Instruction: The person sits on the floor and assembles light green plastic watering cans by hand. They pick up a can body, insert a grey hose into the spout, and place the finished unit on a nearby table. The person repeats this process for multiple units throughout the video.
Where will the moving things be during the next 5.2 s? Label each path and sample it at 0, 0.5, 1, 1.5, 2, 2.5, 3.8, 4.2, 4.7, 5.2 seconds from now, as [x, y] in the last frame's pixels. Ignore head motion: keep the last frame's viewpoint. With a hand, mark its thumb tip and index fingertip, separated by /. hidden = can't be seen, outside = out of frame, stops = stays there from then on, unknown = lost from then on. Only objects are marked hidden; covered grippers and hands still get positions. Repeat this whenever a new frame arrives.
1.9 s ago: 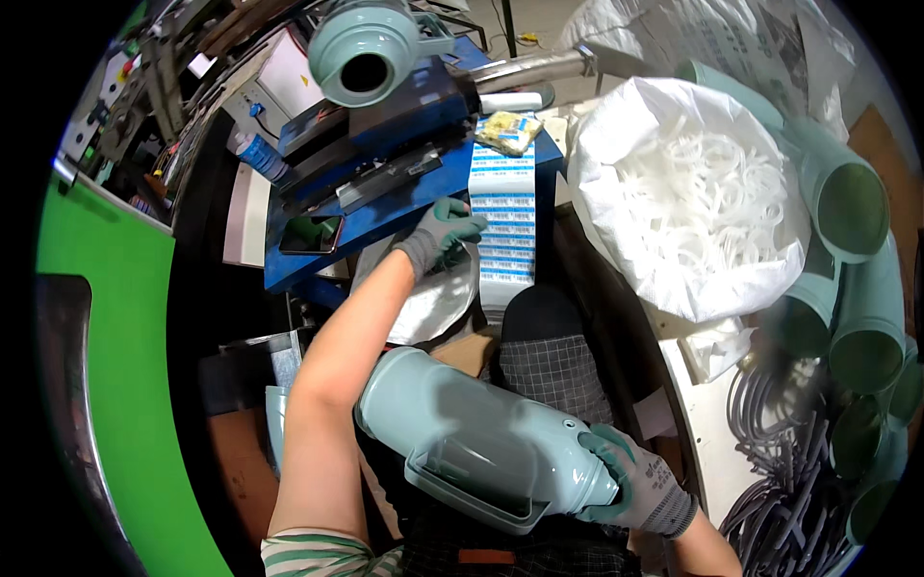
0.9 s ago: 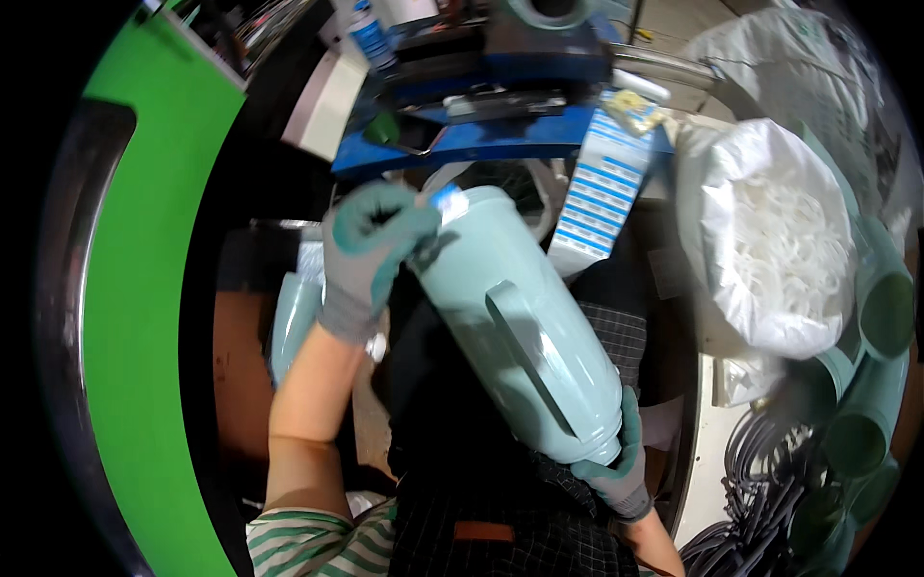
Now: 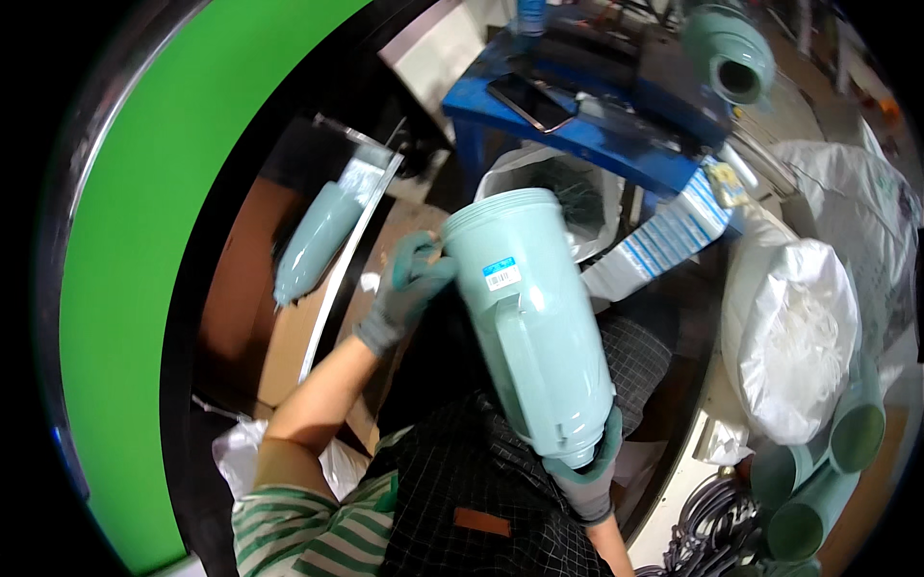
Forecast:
light green plastic can body: [534, 325] [750, 342] [842, 258] [737, 37] [709, 25] stops
light green plastic can body: [726, 52] [726, 52] [651, 215] [548, 373] [540, 366] [584, 412] [559, 387] [556, 385] [554, 402] [542, 407]
curved grey plastic handle: hidden hidden hidden hidden hidden hidden hidden [770, 502] [770, 440] [562, 279]
left hand: [447, 270]/[448, 257] [724, 155]/[727, 97] [566, 306]/[563, 291] [525, 419]/[514, 399] [516, 404]/[524, 386] [514, 441]/[517, 438] [520, 451]/[540, 435] [525, 453]/[548, 437] [528, 447]/[548, 415] [493, 306]/[494, 304]
right hand: [544, 461]/[611, 406] [668, 489]/[703, 448] [822, 374]/[821, 337] [753, 67]/[736, 62] [712, 251]/[713, 233] [729, 469]/[739, 460] [741, 498]/[752, 502] [767, 508]/[764, 517] [728, 470]/[743, 490] [533, 438]/[599, 392]

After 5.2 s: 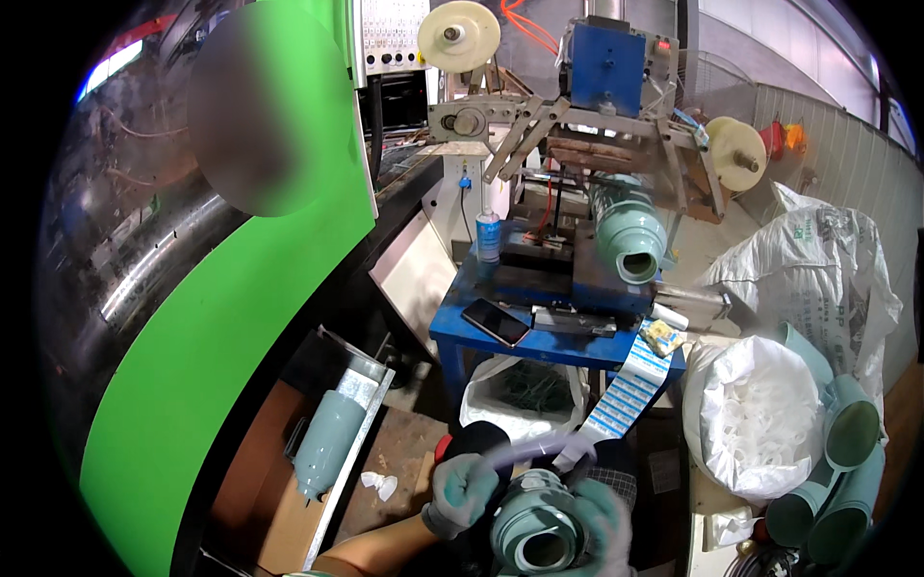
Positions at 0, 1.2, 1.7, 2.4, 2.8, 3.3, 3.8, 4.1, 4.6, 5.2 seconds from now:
light green plastic can body: [539, 525] [572, 539] [537, 502] [539, 533] [539, 531] [655, 485] hidden [892, 432] stops
curved grey plastic handle: [537, 447] [601, 421] [677, 524] [551, 424] [545, 478] [551, 330] hidden hidden hidden hidden
left hand: [492, 477]/[493, 476] [567, 429]/[572, 453] [584, 549]/[612, 517] [533, 549]/[527, 517] [510, 575]/[519, 541] [485, 504]/[470, 400] [515, 474]/[530, 445] [522, 488]/[527, 456] [348, 454]/[330, 450] [295, 446]/[293, 453]
right hand: [538, 551]/[573, 503] outside/[617, 540] [590, 553]/[605, 515] [591, 485]/[585, 445] [579, 544]/[584, 498] [719, 524]/[712, 505] [877, 441]/[889, 441] [805, 468]/[835, 453] [539, 538]/[550, 510] [531, 536]/[540, 514]

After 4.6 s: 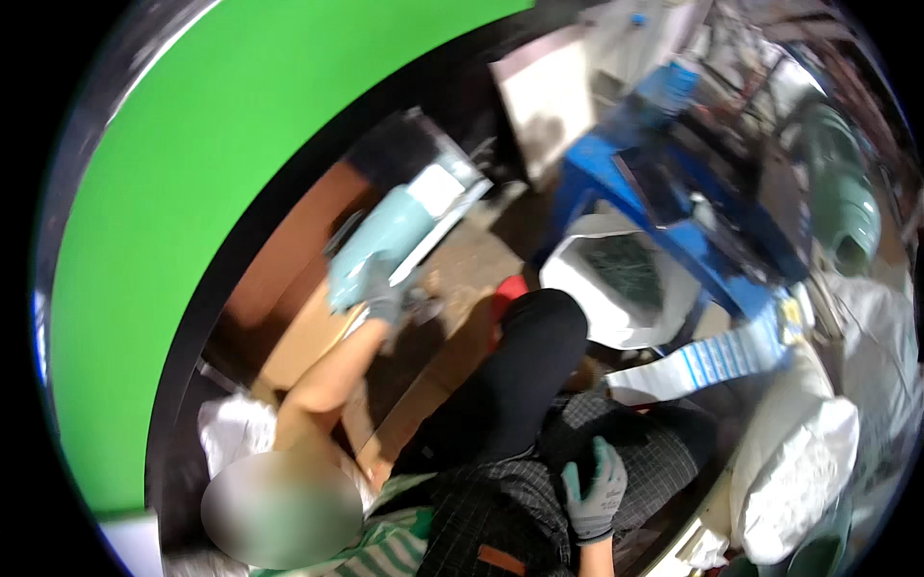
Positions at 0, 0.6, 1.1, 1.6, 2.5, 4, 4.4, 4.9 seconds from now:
light green plastic can body: [378, 248] [370, 241] [623, 310] [650, 485] [692, 464] [762, 501] [732, 534] [717, 515]
left hand: [391, 271]/[371, 261] [333, 244]/[329, 251] [443, 311]/[443, 311] [615, 414]/[620, 395] [577, 495]/[596, 468] [598, 505]/[662, 430] [583, 530]/[648, 471] [593, 482]/[641, 452]
right hand: [568, 466]/[596, 442] [561, 456]/[581, 435] [560, 419]/[586, 378] [600, 496]/[573, 481] [583, 459]/[625, 429] [614, 497]/[685, 441] [787, 461]/[792, 457] [807, 475]/[823, 474]

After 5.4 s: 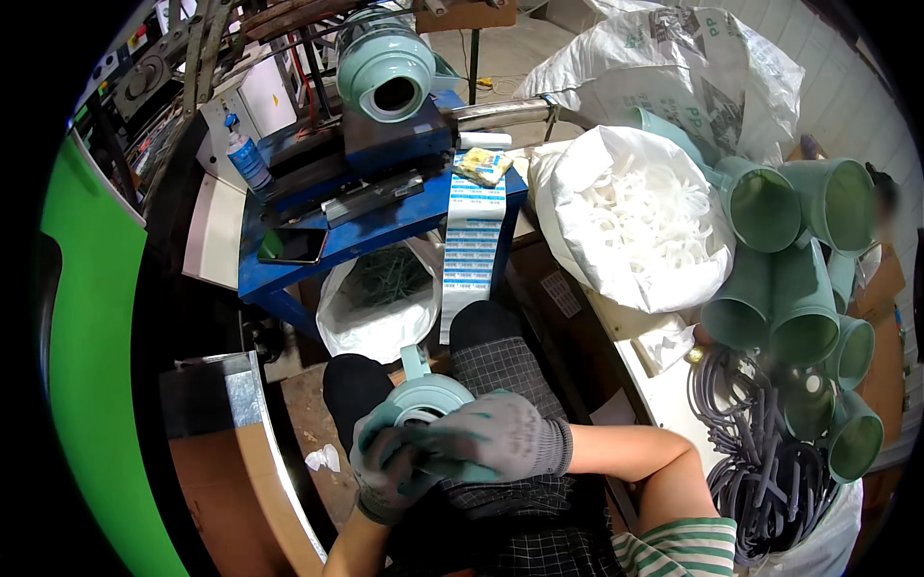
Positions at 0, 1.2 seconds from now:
left hand: [440, 454]/[423, 443] [414, 419]/[411, 397]

